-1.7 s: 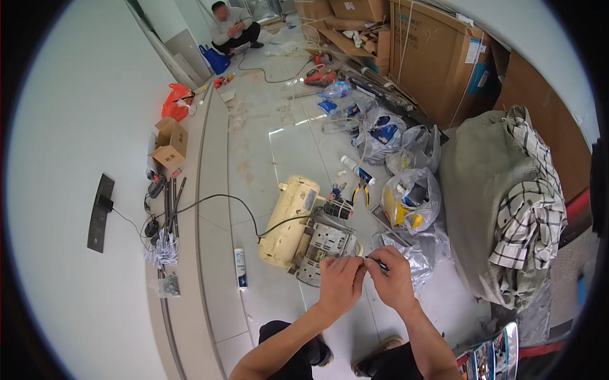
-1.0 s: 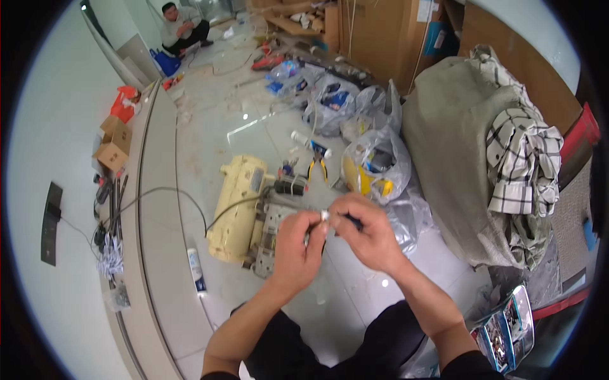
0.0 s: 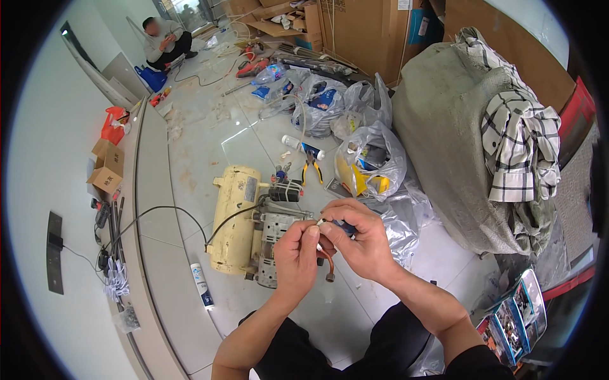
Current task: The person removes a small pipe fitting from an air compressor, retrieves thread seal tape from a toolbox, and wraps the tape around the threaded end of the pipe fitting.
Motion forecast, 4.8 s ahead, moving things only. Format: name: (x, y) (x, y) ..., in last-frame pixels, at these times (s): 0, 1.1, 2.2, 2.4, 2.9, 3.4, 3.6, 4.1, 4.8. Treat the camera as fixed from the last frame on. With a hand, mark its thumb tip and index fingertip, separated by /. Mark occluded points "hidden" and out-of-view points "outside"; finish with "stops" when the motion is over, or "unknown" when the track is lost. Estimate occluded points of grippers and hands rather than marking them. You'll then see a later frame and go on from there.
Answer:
bent copper pipe with fittings: (324, 253) (297, 273) (311, 247) (313, 245) (319, 240) (322, 244) (334, 257) (328, 266) (339, 243)
small blue utility knife: (344, 227) (340, 243) (350, 242) (351, 239) (347, 238) (349, 241) (346, 237) (346, 232) (361, 221)
left hand: (315, 227)/(322, 230) (309, 242)/(326, 246) (325, 241)/(319, 234) (327, 241)/(320, 236) (324, 243)/(324, 231) (317, 237)/(323, 229) (315, 234)/(324, 226) (311, 232)/(325, 230) (335, 249)/(329, 226)
right hand: (325, 228)/(325, 219) (326, 244)/(318, 233) (337, 244)/(329, 229) (336, 242)/(330, 228) (330, 242)/(324, 227) (328, 244)/(326, 226) (329, 242)/(325, 226) (331, 236)/(326, 223) (347, 223)/(346, 212)

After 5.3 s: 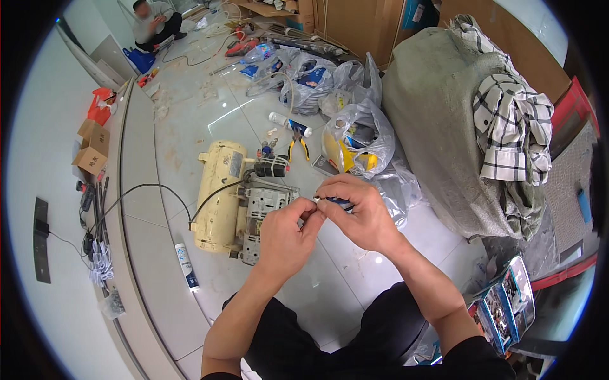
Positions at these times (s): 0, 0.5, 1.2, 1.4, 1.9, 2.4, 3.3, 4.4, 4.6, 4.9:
bent copper pipe with fittings: (307, 213) (308, 218) (332, 217) (321, 216) (326, 229) (317, 225) (311, 215) (322, 214) (331, 226) (324, 237)
small blue utility knife: (340, 202) (346, 201) (340, 194) (334, 194) (340, 195) (349, 201) (348, 196) (356, 199) (356, 196) (347, 205)
left hand: (320, 215)/(313, 212) (324, 221)/(315, 219) (315, 198)/(316, 202) (313, 198)/(315, 202) (306, 195)/(317, 201) (316, 199)/(323, 206) (322, 220)/(321, 220) (319, 215)/(330, 213) (315, 208)/(333, 213) (327, 211)/(333, 209)
right hand: (325, 206)/(322, 197) (325, 210)/(319, 204) (324, 194)/(316, 188) (324, 195)/(321, 182) (323, 193)/(318, 184) (331, 202)/(330, 190) (339, 204)/(342, 203) (334, 202)/(334, 205) (337, 198)/(335, 199) (333, 205)/(335, 196)

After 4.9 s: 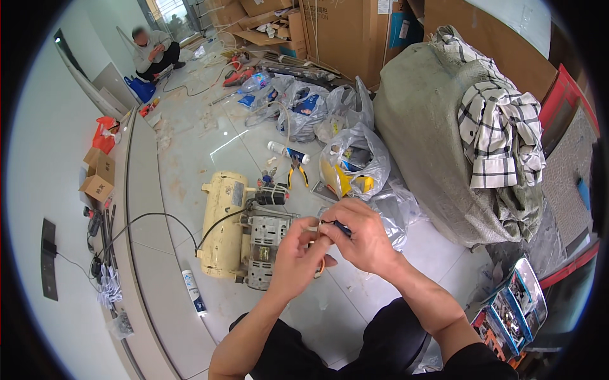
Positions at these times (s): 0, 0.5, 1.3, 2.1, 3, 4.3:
bent copper pipe with fittings: (321, 258) (312, 246) (307, 239) (314, 236) (320, 256) (316, 239)
left hand: (322, 235)/(328, 232) (323, 247)/(322, 248) (319, 240)/(313, 239) (318, 237)/(326, 240) (310, 227)/(322, 234) (326, 244)/(323, 238)
right hand: (327, 229)/(329, 221) (327, 241)/(328, 234) (323, 235)/(323, 232) (327, 228)/(328, 232) (319, 230)/(324, 225) (328, 231)/(325, 227)

